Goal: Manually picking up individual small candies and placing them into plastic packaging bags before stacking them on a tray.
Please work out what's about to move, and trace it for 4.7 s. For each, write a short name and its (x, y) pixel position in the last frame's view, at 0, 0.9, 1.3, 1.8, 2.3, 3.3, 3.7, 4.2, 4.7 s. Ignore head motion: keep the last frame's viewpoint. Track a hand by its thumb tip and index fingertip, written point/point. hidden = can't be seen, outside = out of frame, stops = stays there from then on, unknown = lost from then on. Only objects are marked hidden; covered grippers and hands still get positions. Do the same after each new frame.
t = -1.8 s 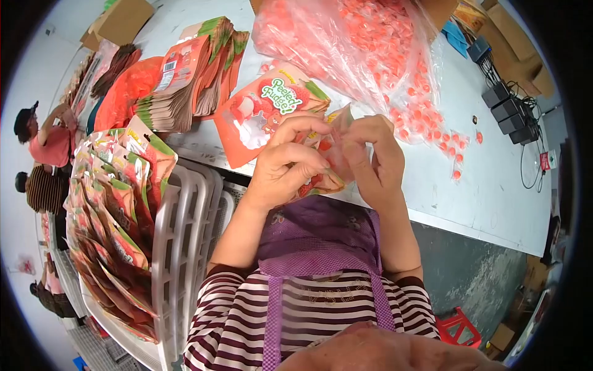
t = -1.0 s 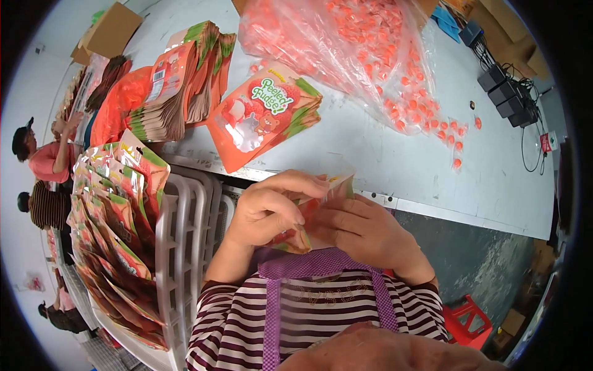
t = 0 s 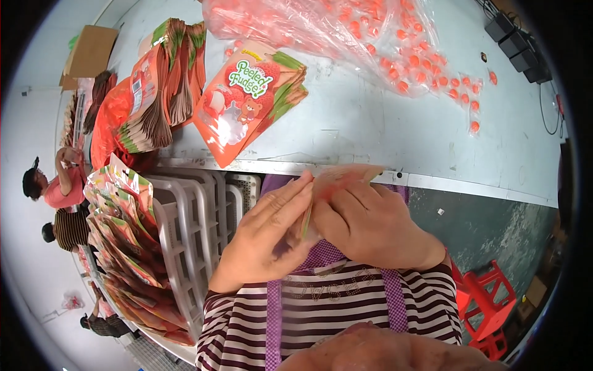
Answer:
red Peeled Fudge pouch: (324, 199) (313, 203) (309, 214) (306, 228) (291, 227) (260, 251) (238, 266) (99, 343) (112, 305)
left hand: (319, 257)/(310, 183) (293, 213)/(286, 195) (292, 228)/(282, 209) (297, 244)/(290, 224) (289, 238)/(282, 226) (243, 271)/(233, 255) (256, 288)/(249, 255) (104, 347)/(104, 340) (118, 309)/(115, 312)
right hand: (334, 221)/(321, 202) (339, 209)/(348, 194) (346, 204)/(356, 198) (326, 250)/(332, 224) (310, 239)/(319, 222) (292, 223)/(291, 222) (242, 273)/(243, 249) (527, 253)/(501, 219) (533, 109)/(518, 51)

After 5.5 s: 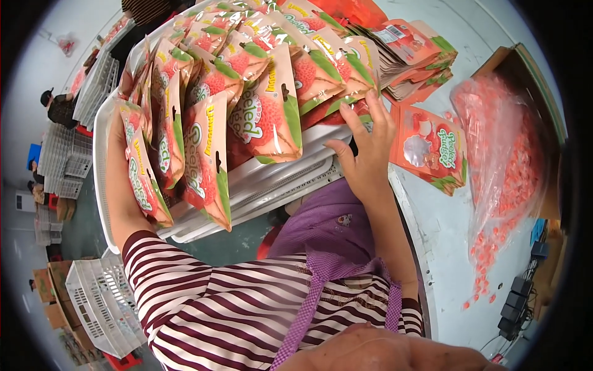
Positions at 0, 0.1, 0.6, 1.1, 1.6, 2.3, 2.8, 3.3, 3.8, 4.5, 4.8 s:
red Peeled Fudge pouch: (132, 74) (129, 70) (127, 63) hidden hidden hidden hidden hidden hidden hidden hidden
red Peeled Fudge pouch: (426, 145) (426, 145) (426, 145) (417, 138) (414, 138) (393, 185) (393, 201) (401, 215) (418, 200) (405, 183) (401, 183)
left hand: (115, 100)/(128, 99) (119, 86)/(130, 87) (120, 85)/(123, 83) (98, 96)/(102, 92) (276, 263)/(302, 194) (407, 232)/(409, 216) (396, 237)/(391, 232) (388, 239)/(407, 252) (408, 233)/(418, 232) (413, 185)/(411, 181) (407, 183)/(409, 180)
right hand: (330, 139)/(344, 104) (328, 138)/(339, 105) (345, 141)/(356, 110) (438, 154)/(462, 144) (447, 154)/(459, 155) (410, 228)/(415, 230) (412, 234)/(417, 232) (411, 240)/(419, 230) (418, 247)/(422, 238) (461, 278)/(473, 279) (457, 281)/(464, 280)

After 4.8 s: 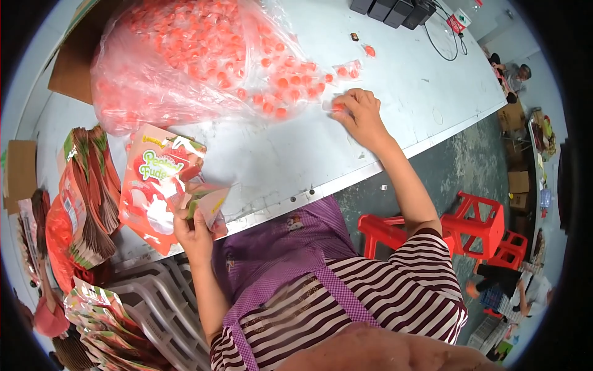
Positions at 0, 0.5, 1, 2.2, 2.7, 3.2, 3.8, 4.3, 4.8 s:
right hand: (334, 117)/(336, 104) (350, 78)/(348, 62) (336, 85)/(330, 76) (269, 149)/(267, 127) (312, 124)/(314, 114) (301, 118)/(297, 103) (300, 144)/(296, 129) (310, 106)/(312, 92) (302, 138)/(295, 122)

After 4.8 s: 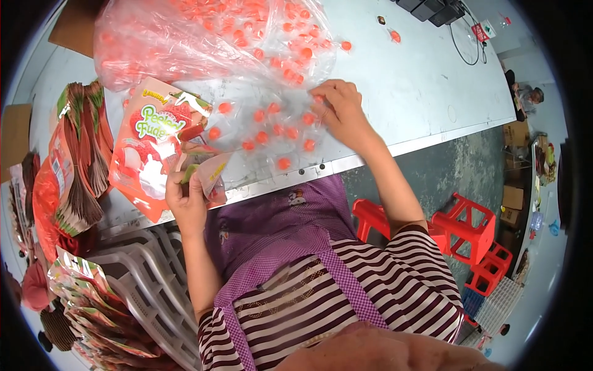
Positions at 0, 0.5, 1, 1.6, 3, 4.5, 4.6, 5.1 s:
red Peeled Fudge pouch: (201, 170) (200, 170) (199, 171) (199, 171) (202, 170) (201, 170) (198, 169) (217, 159)
handful of wrapped red candies: hidden hidden hidden hidden (322, 109) (307, 120) (307, 119) (322, 101)
left hand: (192, 174)/(188, 175) (193, 174)/(190, 176) (191, 176)/(188, 175) (192, 176)/(186, 174) (193, 172)/(189, 174) (194, 174)/(190, 172) (191, 173)/(186, 170) (218, 172)/(211, 159)
right hand: (315, 110)/(311, 93) (327, 57)/(327, 42) (349, 88)/(347, 78) (331, 65)/(329, 55) (276, 48)/(275, 39) (294, 143)/(287, 102) (295, 134)/(290, 103) (308, 104)/(314, 97)

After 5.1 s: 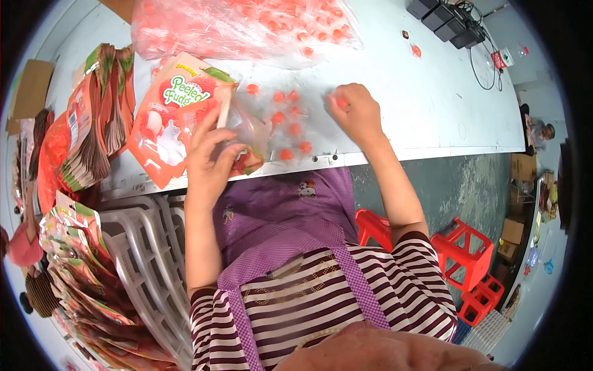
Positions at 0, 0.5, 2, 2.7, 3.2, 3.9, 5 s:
red Peeled Fudge pouch: (236, 134) (244, 130) (238, 149) (239, 220) (188, 205) (224, 135) (226, 139)
handful of wrapped red candies: (341, 102) (301, 80) (252, 118) hidden hidden hidden hidden
handful of wrapped red candies: (289, 122) (289, 122) (289, 122) (289, 122) (281, 112) (308, 99) (239, 116)
left hand: (235, 147)/(231, 133) (257, 137)/(257, 125) (235, 141)/(231, 138) (227, 219)/(224, 211) (165, 218)/(165, 219) (244, 142)/(243, 137) (230, 135)/(228, 131)
right hand: (328, 100)/(335, 94) (313, 54)/(299, 64) (252, 163)/(239, 137) (265, 223)/(264, 220) (276, 164)/(260, 119) (288, 99)/(292, 96) (256, 129)/(247, 111)

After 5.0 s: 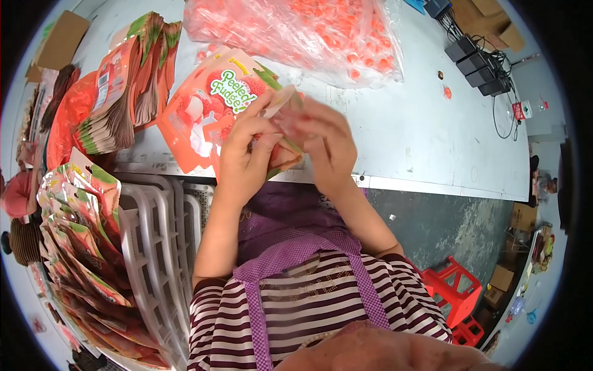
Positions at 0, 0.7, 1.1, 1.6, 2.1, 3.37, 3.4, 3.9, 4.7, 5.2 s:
red Peeled Fudge pouch: (271, 139) (241, 159) (256, 162) (254, 177) (273, 225) (276, 189) (276, 193) (280, 203) (283, 230) (283, 230)
left hand: (274, 136)/(275, 132) (229, 159)/(225, 159) (252, 155)/(248, 153) (253, 171)/(249, 171) (274, 229)/(268, 228) (248, 191)/(245, 185) (250, 193)/(246, 186) (266, 215)/(261, 203) (276, 239)/(271, 230) (276, 243)/(266, 239)
right hand: (305, 137)/(298, 118) (285, 123)/(283, 107) (303, 112)/(303, 101) (280, 202)/(269, 170) (304, 230)/(285, 219) (330, 158)/(332, 159) (325, 162)/(329, 160) (306, 193)/(312, 182) (302, 232)/(303, 215) (310, 227)/(313, 209)

